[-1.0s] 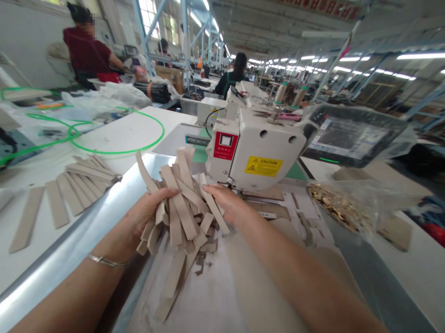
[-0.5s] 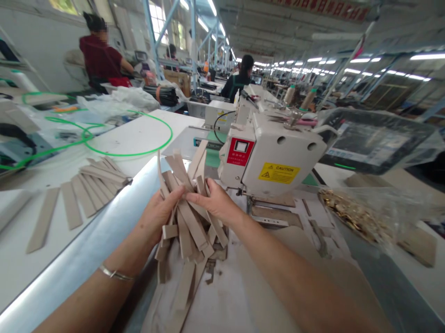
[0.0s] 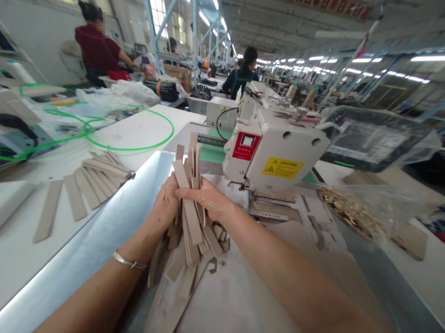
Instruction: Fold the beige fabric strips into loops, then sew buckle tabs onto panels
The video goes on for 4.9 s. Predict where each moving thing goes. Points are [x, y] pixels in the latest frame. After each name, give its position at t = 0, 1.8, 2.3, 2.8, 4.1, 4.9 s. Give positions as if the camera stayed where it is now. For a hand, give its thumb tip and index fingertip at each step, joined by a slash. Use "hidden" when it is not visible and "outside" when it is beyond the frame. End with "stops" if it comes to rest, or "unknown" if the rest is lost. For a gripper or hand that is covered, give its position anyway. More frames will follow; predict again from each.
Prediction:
bundle of beige fabric strips: [189, 208] [177, 181] [180, 114] [203, 81] [190, 130] [206, 196]
right hand: [168, 197]/[175, 180] [157, 154]/[174, 148] [146, 100]/[169, 102] [175, 71]/[184, 73] [157, 130]/[181, 119] [179, 193]/[191, 171]

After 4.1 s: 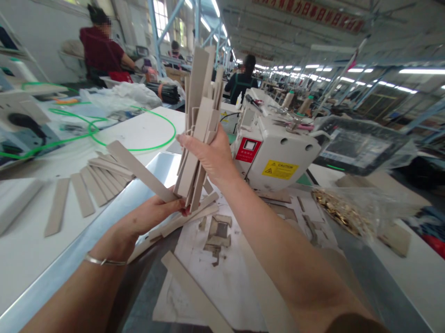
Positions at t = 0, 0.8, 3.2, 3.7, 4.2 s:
bundle of beige fabric strips: [200, 134] [211, 193] [254, 179] [281, 165] [260, 177]
single beige fabric strip: [196, 292] [196, 292] [196, 292] [205, 314] hidden
left hand: [189, 204]/[187, 210] [198, 229]/[201, 228] [188, 180]/[183, 179] [165, 296]/[184, 290] unknown
right hand: [173, 134]/[191, 124] [191, 189]/[198, 170] [239, 194]/[247, 176] [261, 177]/[266, 162] [244, 183]/[249, 169]

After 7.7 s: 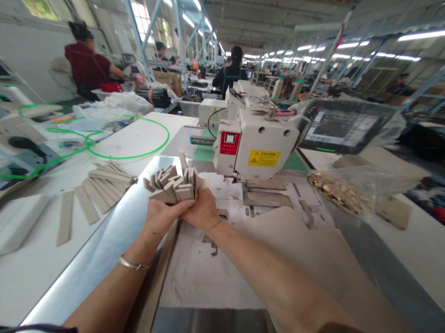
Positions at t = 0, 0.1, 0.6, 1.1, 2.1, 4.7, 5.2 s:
bundle of beige fabric strips: [175, 188] [177, 186] [185, 187] [197, 181] [181, 181] [299, 207] [300, 205]
left hand: [193, 197]/[183, 182] [196, 199]/[186, 180] [199, 202]/[197, 185] [175, 194]/[181, 184] [173, 234]/[164, 196] unknown
right hand: [174, 209]/[184, 180] [174, 210]/[185, 178] [169, 203]/[179, 183] [179, 190]/[186, 185] [162, 195]/[171, 185] [288, 221]/[289, 204] [287, 221]/[284, 203]

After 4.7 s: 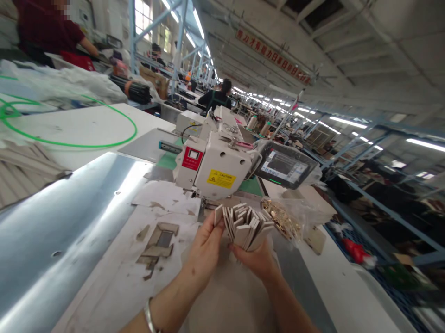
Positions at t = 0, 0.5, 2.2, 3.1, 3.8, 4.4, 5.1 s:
bundle of beige fabric strips: [245, 228] [244, 227] [253, 236] [247, 233] [250, 234] [243, 241] [243, 242]
right hand: [233, 241]/[238, 225] [231, 241]/[233, 223] [250, 236]/[240, 238] [237, 245]/[238, 231] unknown

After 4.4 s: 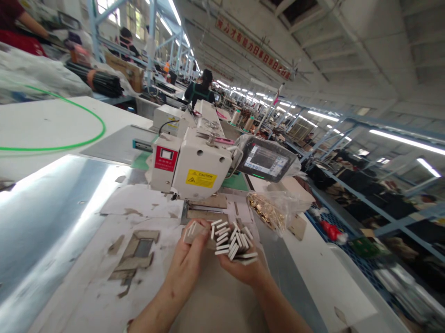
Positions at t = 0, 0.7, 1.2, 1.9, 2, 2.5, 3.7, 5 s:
bundle of beige fabric strips: [228, 240] [227, 242] [226, 243] [218, 248] [216, 245] [227, 238] [181, 241] [217, 231]
left hand: [209, 228]/[208, 228] [210, 240]/[214, 237] [209, 236]/[209, 233] [209, 239]/[210, 237] [204, 235]/[203, 237] [167, 212]/[147, 210] unknown
right hand: [222, 250]/[220, 235] [222, 256]/[222, 234] [225, 254]/[222, 233] [221, 256]/[217, 238] [220, 257]/[218, 237] [228, 251]/[223, 232] [229, 241]/[228, 224] [226, 238]/[228, 224]

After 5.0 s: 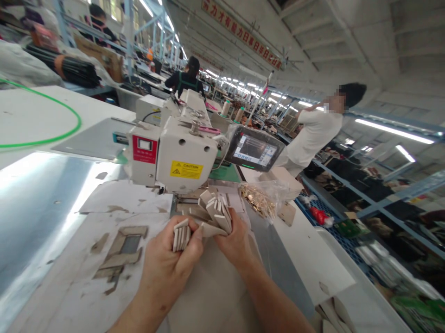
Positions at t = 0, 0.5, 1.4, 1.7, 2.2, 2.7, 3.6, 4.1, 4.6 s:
bundle of beige fabric strips: [205, 222] [185, 234] [200, 232] [178, 230] [200, 224] [188, 224] [181, 208] [197, 256] [162, 269]
left hand: [199, 230]/[197, 237] [167, 222]/[165, 225] [202, 232]/[201, 236] [158, 219]/[148, 227] [202, 227]/[195, 230] [185, 220]/[179, 224] [148, 204]/[141, 209] [250, 330]/[252, 329] outside
right hand: [216, 228]/[218, 215] [216, 232]/[217, 218] [212, 233]/[211, 220] [218, 232]/[214, 215] [220, 227]/[217, 211] [223, 227]/[220, 210] [224, 224]/[224, 215] unknown

